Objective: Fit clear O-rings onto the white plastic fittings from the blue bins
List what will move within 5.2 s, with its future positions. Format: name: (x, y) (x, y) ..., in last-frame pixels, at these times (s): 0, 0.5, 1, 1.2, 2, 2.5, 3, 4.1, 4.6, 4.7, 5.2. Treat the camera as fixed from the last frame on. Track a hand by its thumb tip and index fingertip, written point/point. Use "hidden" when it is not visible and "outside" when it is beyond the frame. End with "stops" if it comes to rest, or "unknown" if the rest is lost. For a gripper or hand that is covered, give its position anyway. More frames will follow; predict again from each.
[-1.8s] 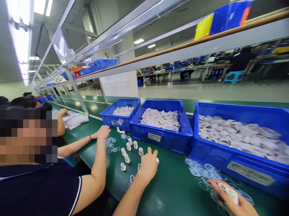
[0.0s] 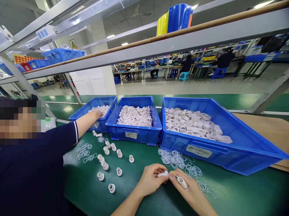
white plastic fitting: (163, 175) (166, 172) (169, 186) (142, 166) (113, 160) stops
white plastic fitting: hidden hidden (175, 178) (180, 173) (168, 175) (156, 166) (165, 179) (168, 181) (140, 148) (137, 148) (127, 148)
white plastic fitting: (182, 182) (183, 179) (182, 183) (187, 179) (183, 178) (195, 177) (188, 179) (187, 187) (190, 181) (186, 180) (177, 184)
clear O-ring: hidden hidden hidden hidden hidden hidden (179, 175) (170, 178) hidden hidden hidden
left hand: (171, 179)/(169, 172) (166, 173)/(164, 169) (166, 181)/(167, 179) (144, 168)/(144, 166) (168, 183)/(167, 171) (156, 163)/(160, 161) (170, 178)/(169, 173) (166, 176)/(166, 176) (143, 150)/(143, 150) (132, 146)/(134, 146) (179, 190)/(178, 179)
right hand: (170, 176)/(171, 182) (169, 175)/(170, 174) (170, 178)/(167, 179) (173, 172)/(171, 171) (173, 171)/(168, 175) (187, 172)/(185, 174) (181, 174)/(181, 177) (172, 181)/(168, 182) (177, 173)/(172, 170) (180, 171)/(172, 166) (178, 172)/(166, 164)

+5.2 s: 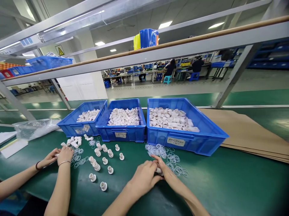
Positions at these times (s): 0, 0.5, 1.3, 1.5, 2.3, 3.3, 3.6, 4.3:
white plastic fitting: (158, 170) (152, 165) (151, 166) (152, 166) (152, 164) (116, 163) (108, 165) (88, 168)
clear O-ring: hidden hidden hidden (168, 157) (153, 164) hidden hidden hidden
left hand: (160, 174)/(160, 166) (155, 166)/(155, 160) (154, 164)/(153, 161) (155, 165)/(153, 162) (153, 164)/(151, 163) (114, 167)/(116, 162) unknown
right hand: (159, 160)/(151, 156) (168, 155)/(168, 154) (166, 156)/(167, 156) (167, 156)/(167, 157) (155, 165)/(158, 170) (151, 170)/(150, 169) (153, 167)/(150, 166) (143, 124)/(143, 127)

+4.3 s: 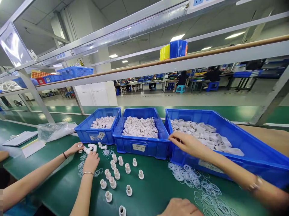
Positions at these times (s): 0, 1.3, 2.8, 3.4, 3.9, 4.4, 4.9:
white plastic fitting: hidden hidden (191, 183) (186, 185) (174, 187) (178, 190) (171, 190)
white plastic fitting: hidden hidden (183, 200) (176, 194) (164, 181) (168, 183) (161, 184)
white plastic fitting: hidden hidden (191, 195) (199, 193) (206, 191) (215, 189) (191, 180)
white plastic fitting: hidden hidden (198, 187) (193, 189) (207, 192) (223, 197) hidden
left hand: (171, 194)/(171, 187) (175, 188)/(176, 181) outside/(184, 197) (190, 199)/(180, 196) (174, 184)/(169, 181) (179, 187)/(178, 185) (172, 186)/(170, 181)
right hand: (170, 139)/(169, 142) (142, 129)/(138, 124) (187, 180)/(186, 184) (182, 183)/(183, 181) unknown

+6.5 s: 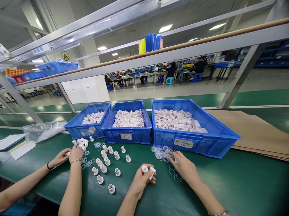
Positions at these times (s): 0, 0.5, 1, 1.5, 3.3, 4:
white plastic fitting: (152, 173) (153, 173) (155, 173) (152, 170) hidden (114, 164)
white plastic fitting: (144, 169) (145, 170) (147, 172) (144, 169) hidden (158, 168)
white plastic fitting: (176, 161) (175, 162) (167, 170) (167, 175) (173, 166) (174, 164)
left hand: (153, 169)/(153, 167) (154, 170)/(153, 166) (156, 172)/(154, 167) (153, 168)/(152, 166) (104, 153)/(106, 148) (162, 170)/(164, 168)
right hand: (169, 156)/(169, 154) (166, 157)/(165, 158) (157, 165)/(157, 169) (156, 169)/(156, 175) (162, 160)/(160, 160) (168, 159)/(167, 156)

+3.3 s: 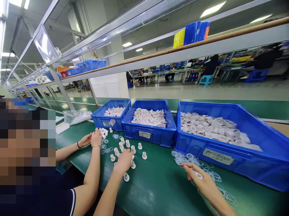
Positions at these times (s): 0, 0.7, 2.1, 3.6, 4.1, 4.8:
white plastic fitting: hidden (179, 174) (174, 172) hidden (112, 165) (112, 165)
white plastic fitting: (198, 176) (200, 175) (194, 178) (198, 179) (196, 181) (212, 175)
left hand: (123, 144)/(125, 140) (184, 176)/(187, 175) (177, 170)/(173, 169) (118, 132)/(117, 132) (152, 160)/(150, 155) (190, 176)/(189, 171)
right hand: (185, 165)/(182, 165) (192, 168)/(191, 164) (179, 171)/(182, 179) (185, 165)/(180, 164) (186, 167)/(178, 165) (203, 165)/(201, 164)

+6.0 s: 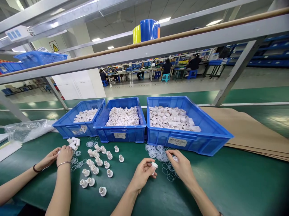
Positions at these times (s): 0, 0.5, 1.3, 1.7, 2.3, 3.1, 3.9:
white plastic fitting: (154, 168) (154, 167) (152, 168) (148, 175) (147, 168) (146, 160) hidden
white plastic fitting: (175, 159) (166, 166) (165, 167) (164, 168) (166, 170) (151, 165) (152, 167)
clear O-ring: (167, 153) (155, 164) (153, 163) hidden hidden hidden hidden
left hand: (156, 167)/(155, 162) (156, 167)/(154, 159) (150, 163)/(151, 164) (147, 173)/(144, 172) (151, 173)/(151, 166) (151, 160)/(151, 164) (157, 165)/(153, 163)
right hand: (167, 152)/(166, 154) (156, 160)/(156, 165) (155, 164)/(152, 164) (154, 164)/(152, 166) (160, 156)/(153, 159) (168, 153)/(167, 154) (160, 155)/(159, 155)

